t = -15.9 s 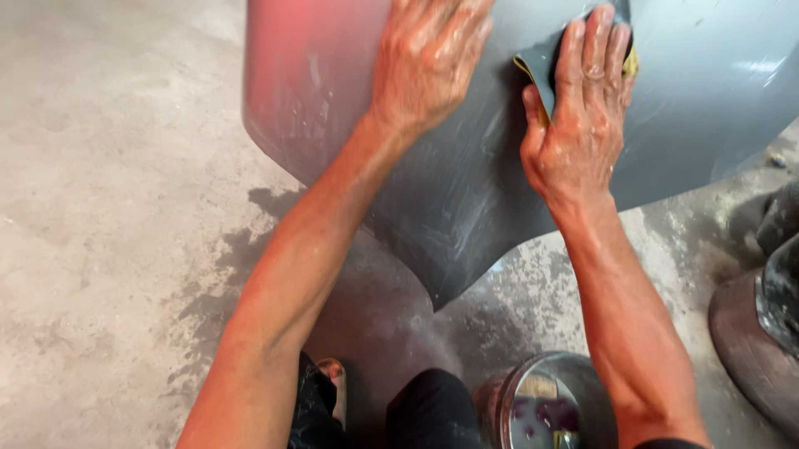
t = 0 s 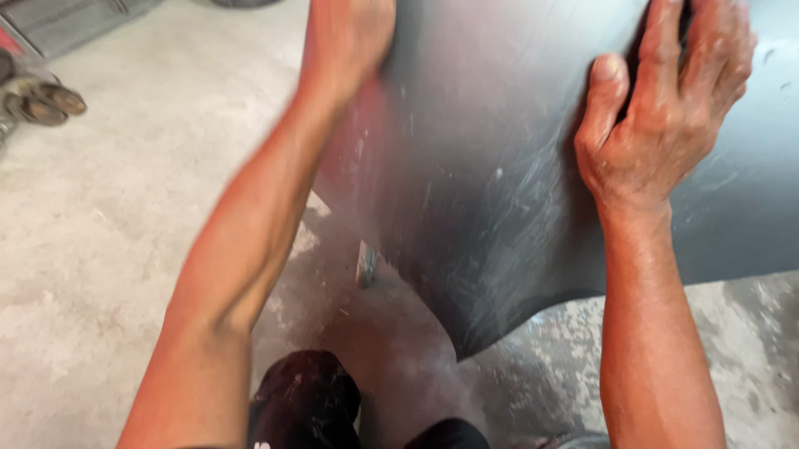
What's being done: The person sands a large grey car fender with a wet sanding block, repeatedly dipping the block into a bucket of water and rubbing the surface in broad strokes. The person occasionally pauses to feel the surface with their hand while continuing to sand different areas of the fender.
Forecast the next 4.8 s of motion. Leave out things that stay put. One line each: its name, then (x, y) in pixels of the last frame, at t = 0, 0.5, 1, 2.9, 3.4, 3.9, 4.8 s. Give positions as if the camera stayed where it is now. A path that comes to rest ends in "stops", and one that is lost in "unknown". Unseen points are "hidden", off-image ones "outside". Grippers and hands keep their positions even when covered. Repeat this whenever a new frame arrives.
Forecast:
grey and yellow sandpaper block: hidden (335, 19) (324, 51) (306, 175) (439, 203) (469, 192) (568, 49)

